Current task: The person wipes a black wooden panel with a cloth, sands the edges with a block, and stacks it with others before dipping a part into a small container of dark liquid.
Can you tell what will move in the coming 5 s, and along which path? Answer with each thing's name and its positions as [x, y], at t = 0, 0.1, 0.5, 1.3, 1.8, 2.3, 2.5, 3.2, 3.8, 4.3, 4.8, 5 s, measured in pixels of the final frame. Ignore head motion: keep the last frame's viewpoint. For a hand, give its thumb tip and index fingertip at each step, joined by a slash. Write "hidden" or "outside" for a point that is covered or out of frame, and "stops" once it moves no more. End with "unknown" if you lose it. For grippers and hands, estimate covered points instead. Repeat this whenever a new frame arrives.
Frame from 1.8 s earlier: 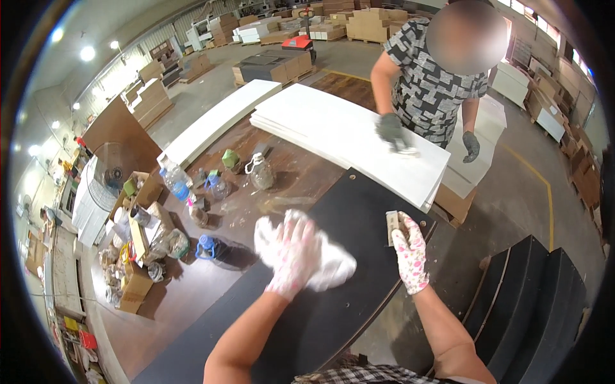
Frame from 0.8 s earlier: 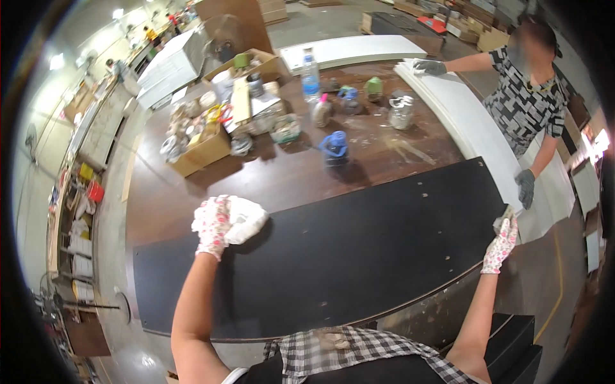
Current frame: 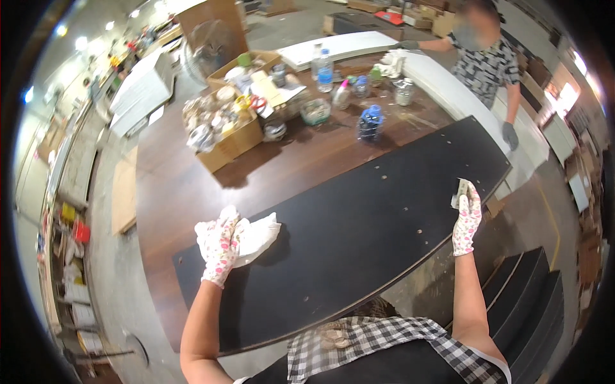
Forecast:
white wiping cloth: [244, 238] [257, 226] [382, 159] [459, 112] [477, 184] [479, 183] [477, 184] [493, 179] [471, 215] [458, 233] [358, 346] [320, 369]
small sanding block: [460, 193] [467, 192] [467, 195] [513, 202] [480, 122] [484, 139] [510, 177] [518, 212] [502, 181] [482, 206] [394, 290] [335, 336]
left hand: [235, 230]/[235, 219] [249, 221]/[250, 212] [383, 149]/[379, 153] [462, 100]/[460, 100] [475, 181]/[477, 181] [478, 181]/[478, 179] [475, 181]/[477, 176] [496, 176]/[496, 170] [470, 240]/[476, 228] [458, 254]/[467, 246] [347, 355]/[358, 345] [305, 363]/[310, 359]
right hand: [462, 196]/[467, 182] [469, 194]/[474, 181] [471, 197]/[474, 182] [511, 207]/[516, 200] [482, 127]/[479, 118] [488, 144]/[483, 135] [513, 184]/[510, 173] [514, 214]/[519, 208] [500, 189]/[506, 180] [479, 216]/[488, 201] [392, 297]/[401, 282] [337, 344]/[339, 331]

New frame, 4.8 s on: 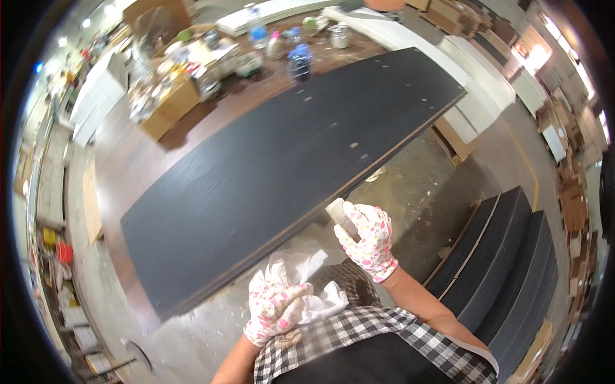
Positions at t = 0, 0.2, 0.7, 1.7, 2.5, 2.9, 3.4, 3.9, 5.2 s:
white wiping cloth: [309, 290] [280, 328] [268, 345] [279, 323] [318, 279] [350, 154] [178, 314] [186, 337] [151, 225]
small sanding block: [341, 216] [280, 280] [170, 319] [210, 285] [377, 174] [444, 133] [273, 143] [168, 314] [213, 175]
left hand: [300, 303]/[308, 288] [263, 322]/[267, 317] [247, 335]/[252, 327] [262, 311]/[263, 308] [309, 272]/[312, 257] [378, 169]/[387, 143] [184, 307]/[172, 293] [170, 350]/[163, 346] [136, 206]/[132, 193]
right hand: [341, 226]/[346, 205] [286, 290]/[280, 271] [182, 327]/[167, 315] [222, 298]/[214, 280] [378, 185]/[384, 167] [447, 138]/[449, 125] [284, 148]/[272, 128] [176, 311]/[165, 307] [214, 174]/[214, 160]

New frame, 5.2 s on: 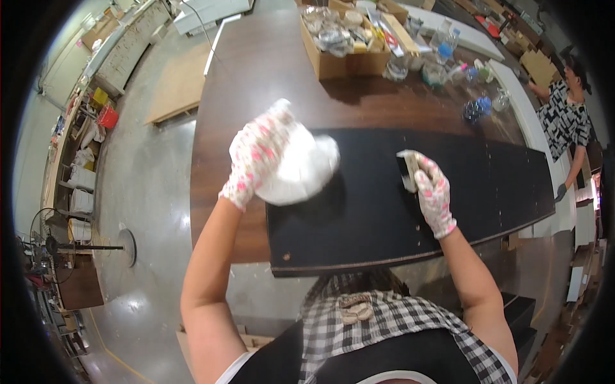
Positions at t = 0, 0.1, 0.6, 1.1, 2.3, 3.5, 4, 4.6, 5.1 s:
white wiping cloth: [293, 165] [291, 202] [401, 233] [505, 214] [541, 204] [455, 231] [469, 240] [498, 87] [430, 101]
small sanding block: [407, 170] [408, 169] [517, 191] [552, 248] [558, 236] [490, 134] [507, 155] [599, 191] [560, 221]
black wooden panel: [408, 197] [408, 197] [408, 197] [408, 197] [408, 197] [408, 197] [444, 196] [482, 158] [439, 159]
left hand: [286, 136]/[286, 118] [294, 216]/[308, 187] [420, 270]/[431, 250] [505, 239]/[518, 224] [537, 233]/[543, 226] [455, 263]/[458, 236] [469, 264]/[471, 245] [490, 80]/[491, 53] [413, 94]/[405, 85]
right hand: [415, 172]/[412, 156] [417, 171]/[413, 155] [524, 200]/[523, 185] [556, 254]/[555, 249] [556, 240]/[557, 237] [494, 141]/[491, 127] [509, 161]/[506, 146] unknown

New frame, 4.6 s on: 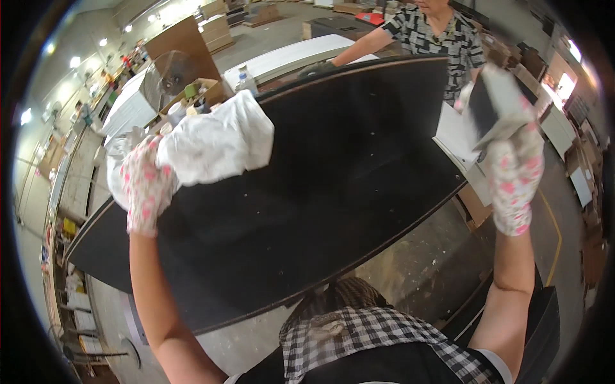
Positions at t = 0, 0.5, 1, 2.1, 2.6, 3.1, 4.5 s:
white wiping cloth: [202, 146] [234, 170] [216, 183] [368, 237] [369, 237] [367, 237] [378, 257]
small sanding block: [492, 108] [448, 212] [392, 224] [432, 218] [476, 174] [419, 115] [465, 193]
black wooden panel: [298, 197] [300, 206] [296, 215] stops
left hand: [163, 168]/[158, 139] [208, 179]/[201, 175] [184, 189]/[184, 183] [351, 277]/[381, 244] [361, 267]/[375, 245] [365, 265]/[375, 246] [370, 280]/[374, 274]
right hand: [497, 128]/[503, 88] [447, 220]/[454, 198] [388, 233]/[395, 216] [430, 230]/[439, 213] [474, 180]/[476, 167] [419, 119]/[415, 114] [460, 203]/[468, 193]

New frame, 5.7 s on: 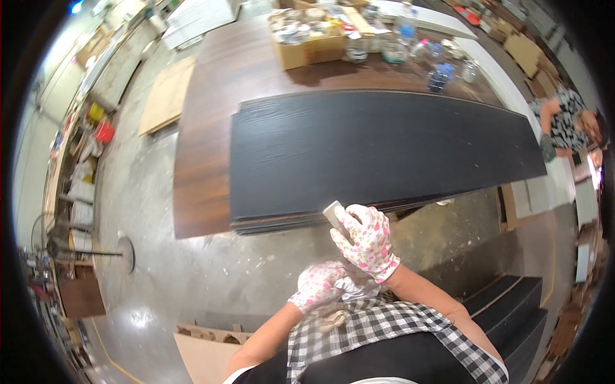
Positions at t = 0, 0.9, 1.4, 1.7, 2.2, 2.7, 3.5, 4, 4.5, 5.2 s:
white wiping cloth: [350, 283] [335, 290] [349, 281] [344, 286] [342, 281] [394, 258] [494, 165] [543, 170] [521, 155] [492, 173]
small sanding block: [337, 218] [241, 224] [331, 217] [239, 220] [327, 209] [462, 197] [552, 186] [533, 253] [528, 230] [544, 181]
left hand: [342, 285]/[347, 276] [323, 294]/[326, 277] [338, 283]/[342, 271] [337, 290]/[336, 271] [332, 282]/[337, 270] [365, 261]/[377, 250] [491, 193]/[501, 171] [548, 190]/[550, 185] [516, 176]/[525, 163] [491, 192]/[499, 172]
right hand: [336, 232]/[339, 209] [254, 239]/[245, 226] [335, 234]/[335, 212] [254, 235]/[243, 222] [339, 223]/[336, 205] [456, 209]/[466, 195] [551, 189]/[555, 187] [531, 255]/[536, 252] [525, 231]/[531, 228] [543, 187]/[547, 180]

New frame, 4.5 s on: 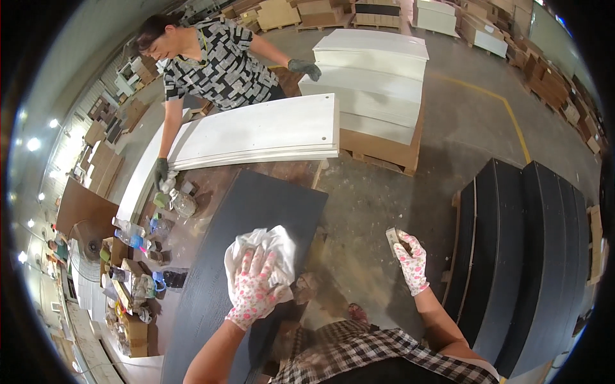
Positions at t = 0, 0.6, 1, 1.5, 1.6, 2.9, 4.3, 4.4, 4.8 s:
white wiping cloth: [260, 257] [251, 335] outside outside outside outside stops
small sanding block: [396, 242] [326, 219] [183, 318] outside outside outside outside [161, 381] [163, 372]
left hand: [281, 287]/[276, 255] [269, 348]/[253, 327] outside outside outside outside outside stops
right hand: [394, 248]/[398, 235] [332, 227]/[328, 209] [190, 321]/[179, 312] outside outside outside outside [164, 383]/[164, 380] [166, 373]/[165, 369]

